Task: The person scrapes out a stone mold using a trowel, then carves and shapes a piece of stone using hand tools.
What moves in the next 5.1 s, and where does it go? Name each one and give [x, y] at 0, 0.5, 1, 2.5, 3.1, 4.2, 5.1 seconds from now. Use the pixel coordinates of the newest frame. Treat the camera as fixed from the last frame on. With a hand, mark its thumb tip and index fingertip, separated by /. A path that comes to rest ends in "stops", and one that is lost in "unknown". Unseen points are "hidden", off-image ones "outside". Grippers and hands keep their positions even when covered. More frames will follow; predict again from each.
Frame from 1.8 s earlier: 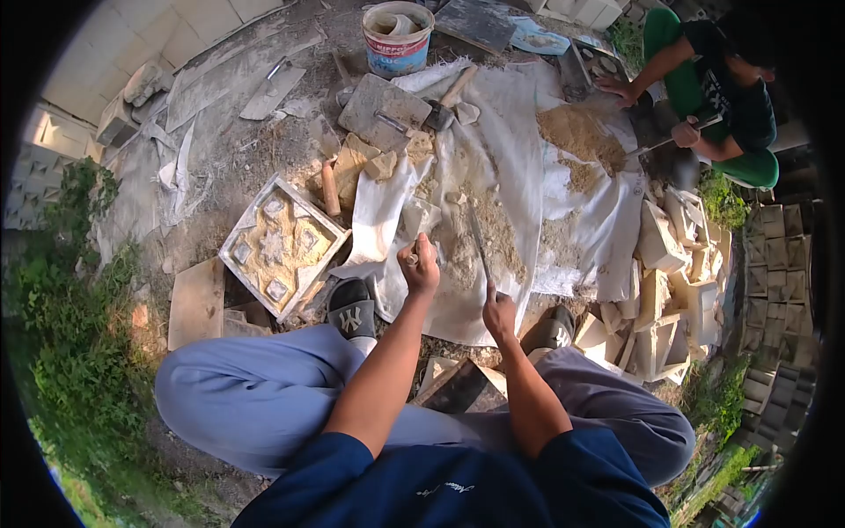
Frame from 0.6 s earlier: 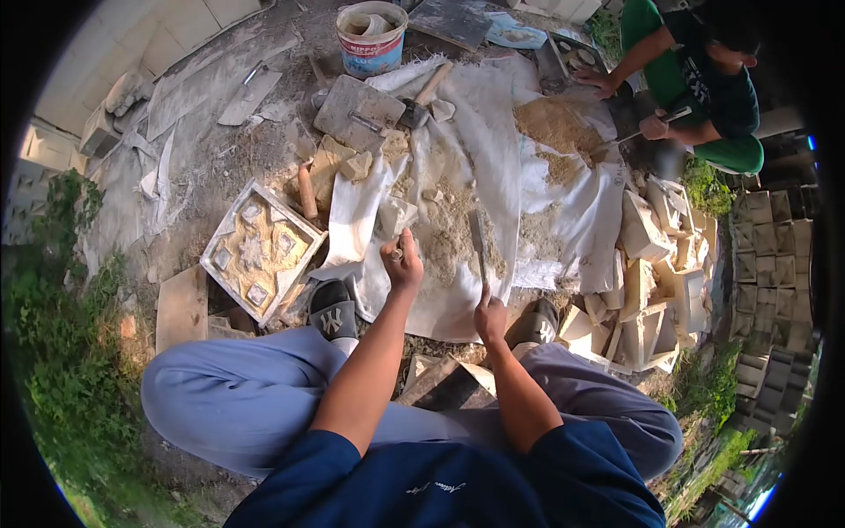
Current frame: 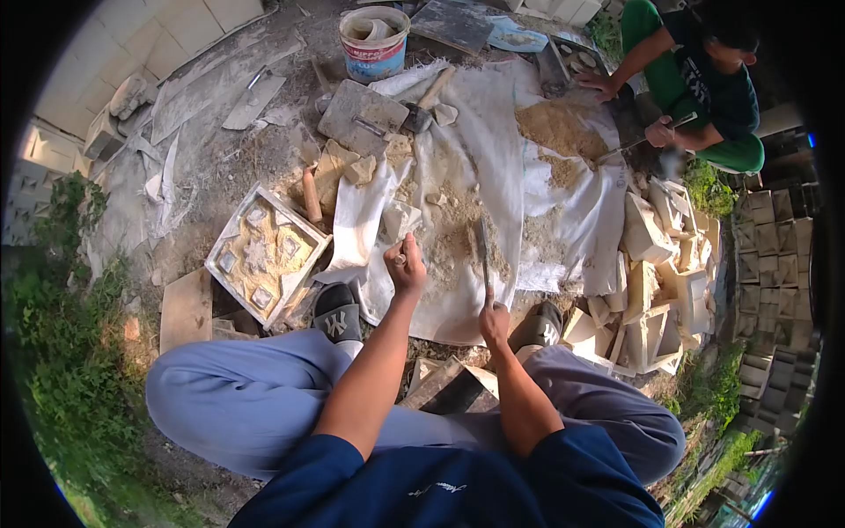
long flat-bladed metal chisel: [485, 267] [495, 257] [509, 266] [480, 276] [485, 270] [491, 271] [470, 268]
short hand tool with round-ended handle: [400, 260] [401, 258] [403, 257] [408, 259] [429, 264] [405, 256] [403, 257]
left hand: [407, 234]/[412, 257] [408, 234]/[414, 256] [413, 230]/[416, 252] [419, 235]/[419, 256] [438, 238]/[432, 258] [417, 232]/[418, 253] [416, 233]/[416, 257]

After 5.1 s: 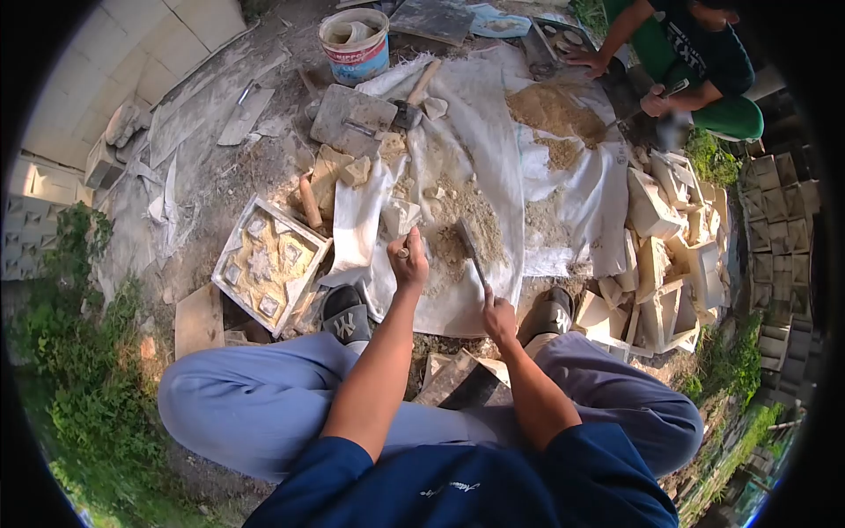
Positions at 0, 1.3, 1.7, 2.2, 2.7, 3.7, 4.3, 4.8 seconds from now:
long flat-bladed metal chisel: [474, 259] [458, 255] [455, 259] [465, 249] [469, 243] [454, 266] [456, 264] [473, 245]
left hand: [412, 228]/[416, 252] [405, 224]/[410, 248] [410, 225]/[410, 250] [393, 226]/[401, 251] [394, 226]/[406, 248] [388, 230]/[405, 250] stops
right hand: [490, 287]/[491, 310] [475, 278]/[483, 304] [473, 281]/[480, 308] [477, 277]/[484, 305] [478, 278]/[481, 302] [471, 292]/[476, 313] [473, 289]/[477, 312] [485, 277]/[484, 303]

